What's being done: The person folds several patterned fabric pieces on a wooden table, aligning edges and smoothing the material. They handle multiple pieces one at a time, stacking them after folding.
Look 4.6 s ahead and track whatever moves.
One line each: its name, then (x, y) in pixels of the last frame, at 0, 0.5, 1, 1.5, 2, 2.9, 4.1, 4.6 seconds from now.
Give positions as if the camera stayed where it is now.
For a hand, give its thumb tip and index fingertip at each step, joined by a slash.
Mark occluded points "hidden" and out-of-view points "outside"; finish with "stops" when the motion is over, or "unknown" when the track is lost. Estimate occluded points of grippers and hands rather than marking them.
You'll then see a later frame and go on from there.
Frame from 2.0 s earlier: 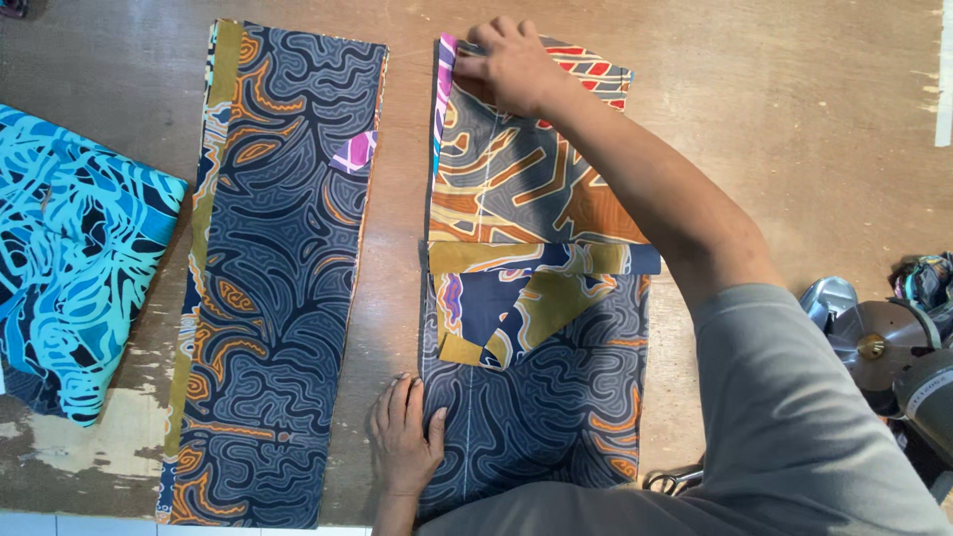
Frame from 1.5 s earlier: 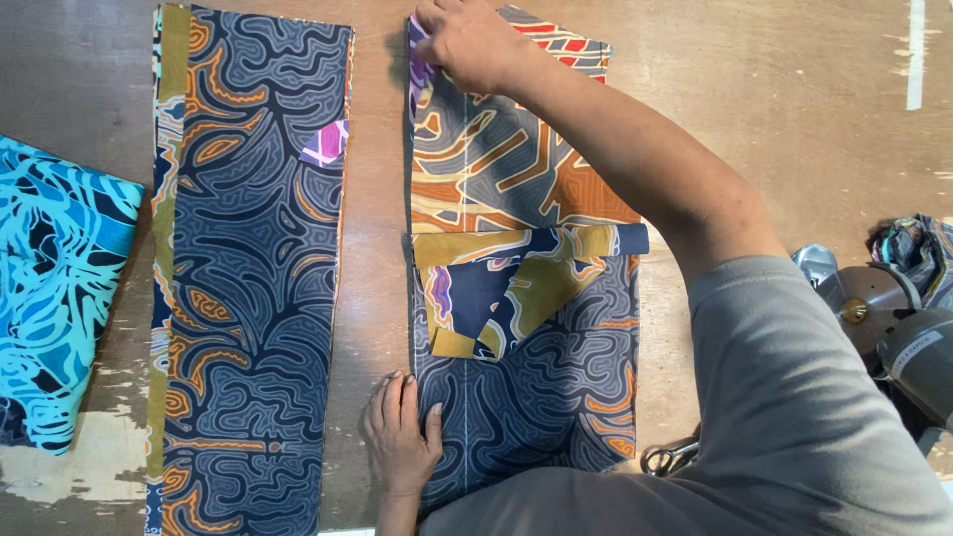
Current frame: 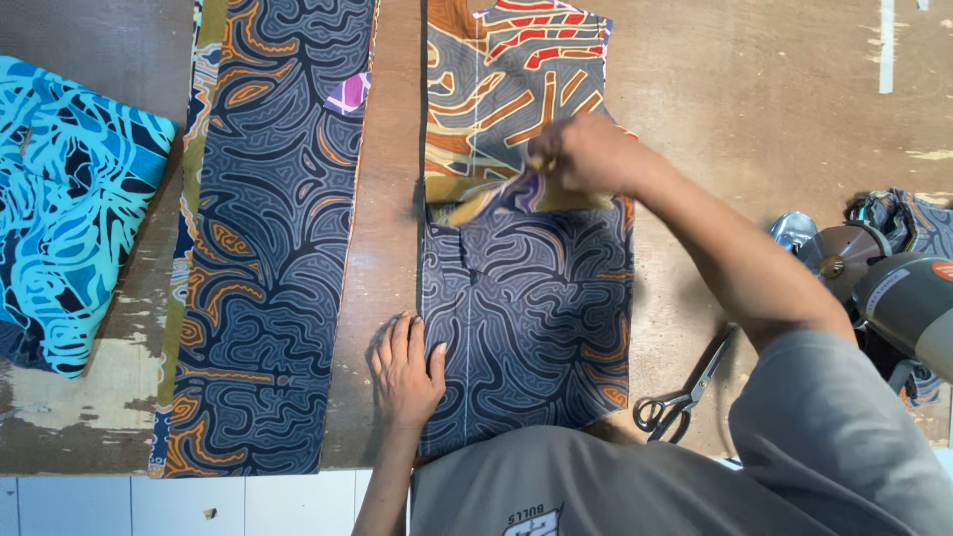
long grey and orange patterned fabric strip: (271, 231) (271, 231) (271, 231) (271, 231) (271, 231) (271, 231) (260, 252) (264, 251)
mustard and navy shirt panel: (514, 194) (522, 90) (518, 99) (518, 94) (515, 80) (537, 77) stops
left hand: (441, 348)/(416, 320) (441, 347)/(415, 321) (444, 343)/(418, 316) (447, 342)/(421, 319) (443, 345)/(417, 320) (449, 334)/(425, 306) (205, 379)/(182, 366) (196, 383)/(165, 372)
right hand: (550, 173)/(537, 161) (540, 8)/outside (514, 37)/outside (474, 32)/(469, 19) (499, 157)/(496, 129) (533, 201)/(537, 166) (311, 409)/(322, 366) (300, 413)/(308, 371)

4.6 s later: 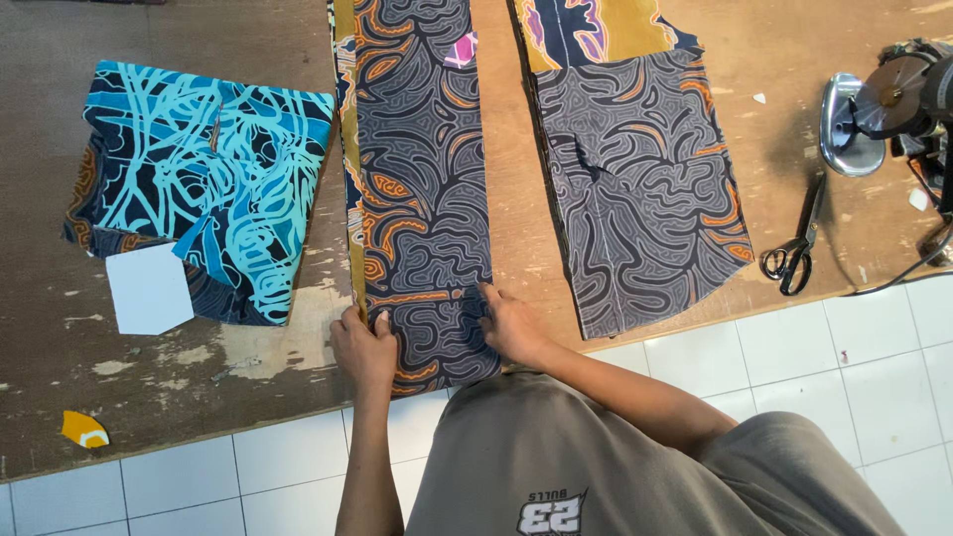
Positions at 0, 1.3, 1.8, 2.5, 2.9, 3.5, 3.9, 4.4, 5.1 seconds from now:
long grey and orange patterned fabric strip: (423, 186) (427, 175) (419, 178) (418, 155) (433, 164) (438, 187) (456, 206) (469, 210) (469, 217)
left hand: (386, 315)/(357, 309) (397, 306)/(374, 292) (381, 263)/(359, 246) (366, 77)/(352, 68) (371, 50)/(358, 50) (446, 248)/(441, 238) (455, 271)/(447, 263) (468, 285)/(465, 271) (468, 294)/(458, 284)
right hand: (484, 322)/(483, 282) (501, 240)/(501, 222) (451, 118)/(450, 94) (498, 232)/(512, 234) (501, 231)/(517, 234) (507, 234)/(519, 233) (515, 238)/(524, 236) stops

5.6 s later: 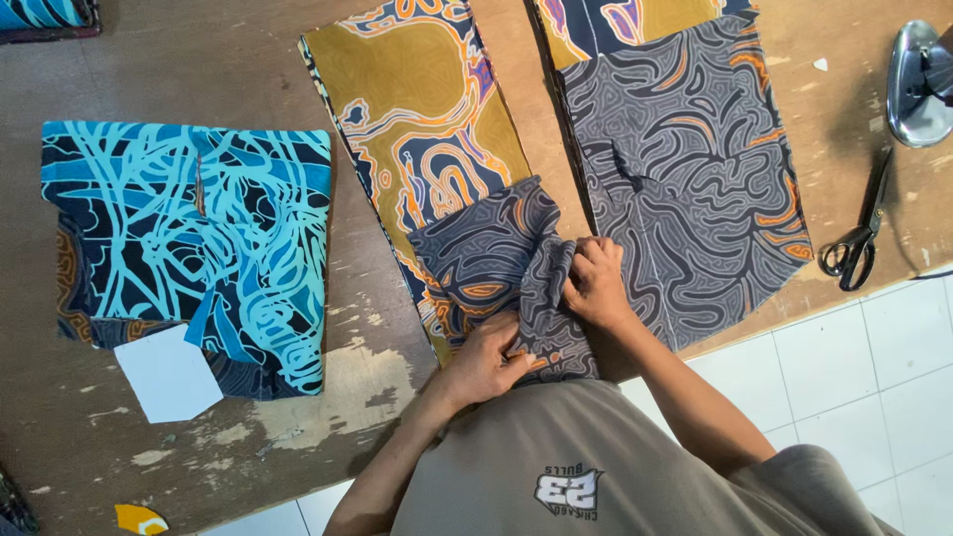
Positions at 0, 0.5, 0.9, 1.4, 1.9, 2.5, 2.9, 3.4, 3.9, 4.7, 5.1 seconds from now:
long grey and orange patterned fabric strip: (499, 275) (526, 321) (495, 347) (474, 316) (475, 267) (465, 226) (480, 226) (623, 471) outside (754, 533) (797, 470)
long mustard patterned fabric strip stack: (417, 127) (417, 127) (417, 127) (403, 137) (384, 37) (373, 5) (471, 210) stops
left hand: (533, 357)/(536, 331) (600, 419)/(604, 373) (427, 276)/(411, 265) (350, 103)/(314, 68) outside outside (351, 218)/(334, 180) (519, 418)/(494, 387) (553, 477)/(571, 474) (507, 426)/(516, 413) (531, 413)/(528, 402)
right hand: (564, 281)/(570, 267) (587, 299)/(585, 273) (536, 363)/(516, 326) (499, 337)/(490, 293) (480, 237)/(471, 197) (468, 189)/(460, 144) (541, 240)/(536, 210) outside outside outside outside

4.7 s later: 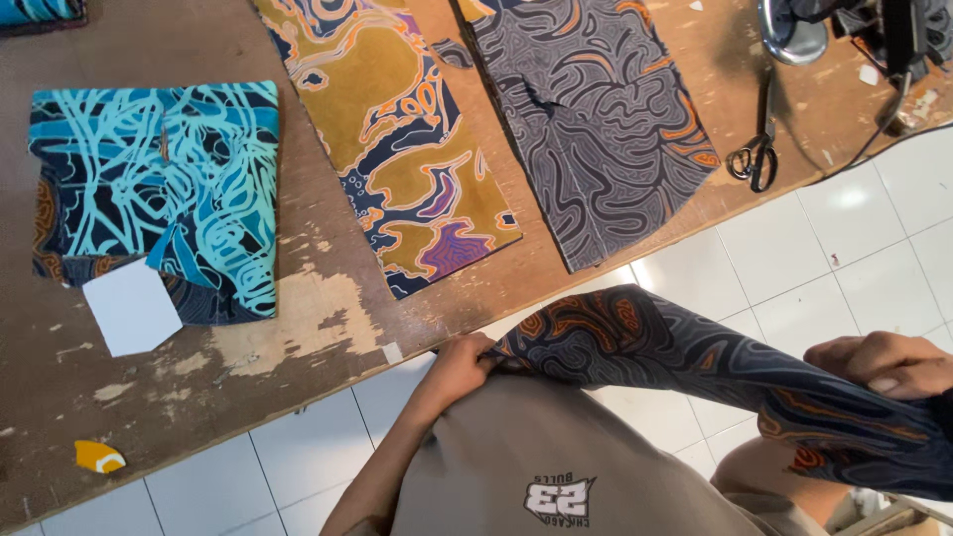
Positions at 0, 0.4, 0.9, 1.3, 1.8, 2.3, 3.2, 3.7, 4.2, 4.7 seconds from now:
long grey and orange patterned fabric strip: (715, 365) (739, 298) (751, 288) (767, 302) (649, 259) (602, 249) (472, 248) (465, 247) (485, 234) (497, 221)
grey and orange patterned shirt panel: (596, 127) (596, 127) (596, 127) (596, 127) (596, 127) (596, 127) (596, 127) (596, 127) (596, 127) (603, 107)
left hand: (490, 359)/(497, 347) (510, 342)/(507, 335) (521, 339)/(519, 335) (524, 329)/(520, 309) (587, 304)/(575, 259) (521, 301)/(529, 293) (450, 302)/(456, 322) (455, 297)/(453, 291) (468, 272)/(437, 245) (477, 255)/(446, 232)
right hand: (882, 430)/(877, 383) (905, 267)/(894, 252) (917, 208)/(901, 217) (872, 230)/(849, 228) (653, 243)/(648, 222) (620, 206)/(625, 193) (516, 218)/(510, 194) (517, 228)/(503, 216) (563, 206)/(550, 190) (603, 96)/(594, 88)

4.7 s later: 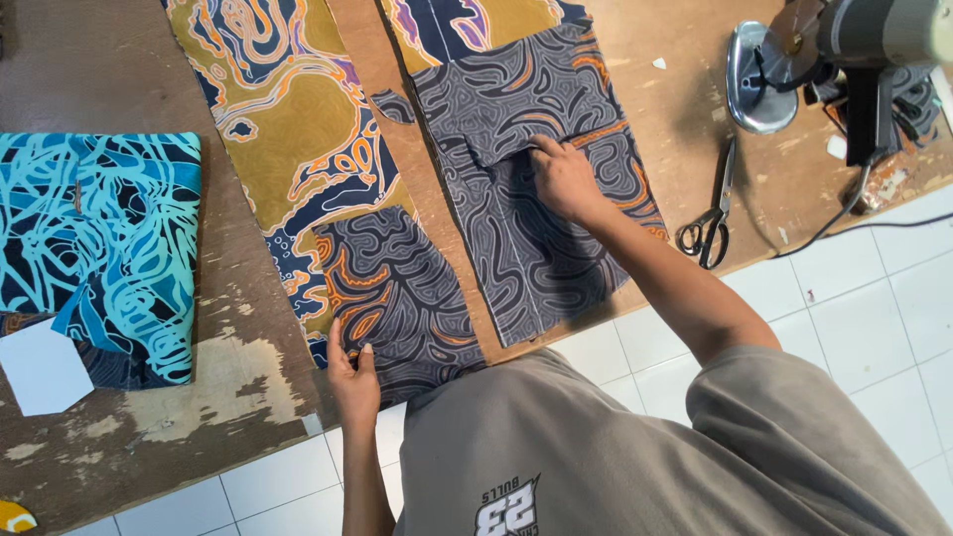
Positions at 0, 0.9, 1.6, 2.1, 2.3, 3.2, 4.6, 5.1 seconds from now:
long grey and orange patterned fabric strip: (399, 305) (402, 319) (392, 335) (388, 354) (386, 364) (675, 305) (604, 170) (575, 174)
grey and orange patterned shirt panel: (536, 179) hidden outside stops
left hand: (370, 346)/(338, 318) (375, 364)/(353, 340) (361, 375)/(348, 350) (348, 379)/(349, 365) (331, 377)/(330, 364) (550, 282)/(541, 254) (503, 97)/(499, 99) (473, 32)/(466, 41)

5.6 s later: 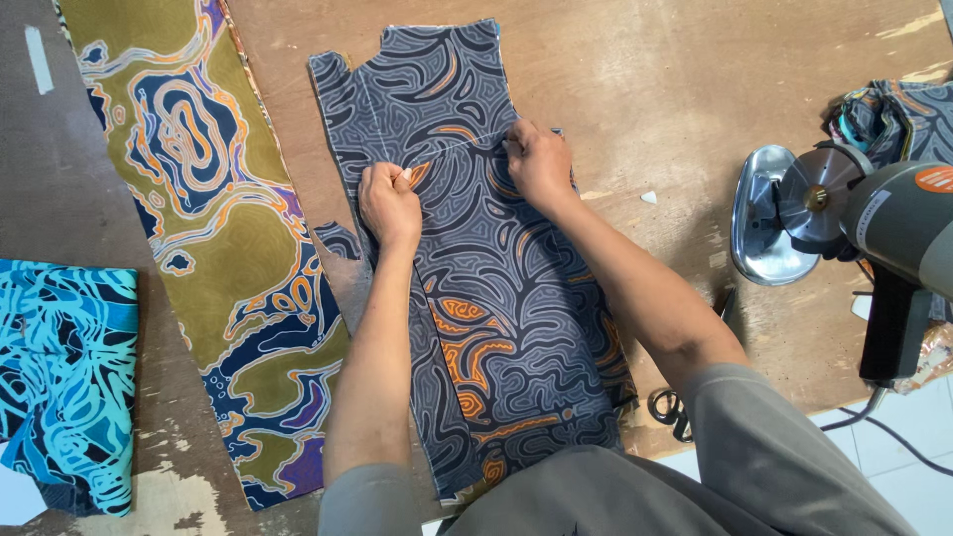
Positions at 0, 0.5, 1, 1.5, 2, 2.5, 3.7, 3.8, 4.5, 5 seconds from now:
long grey and orange patterned fabric strip: (503, 305) (503, 302) (502, 295) (502, 300) (499, 299) (498, 314) (500, 302) (500, 301) (494, 346) (497, 354)
left hand: (406, 170)/(398, 176) (407, 170)/(398, 176) (408, 169)/(399, 176) (406, 172)/(397, 179) (411, 185)/(401, 183) (402, 227)/(401, 224) (407, 187)/(399, 187) (407, 188)/(399, 187) (417, 298)/(419, 290) (434, 341)/(437, 332)
right hand: (510, 142)/(513, 138) (507, 140)/(516, 137) (510, 139)/(519, 135) (507, 142)/(516, 136) (506, 146)/(516, 143) (527, 199)/(538, 194) (513, 151)/(519, 143) (514, 152)/(518, 141) (557, 256)/(548, 249) (559, 299)/(551, 296)

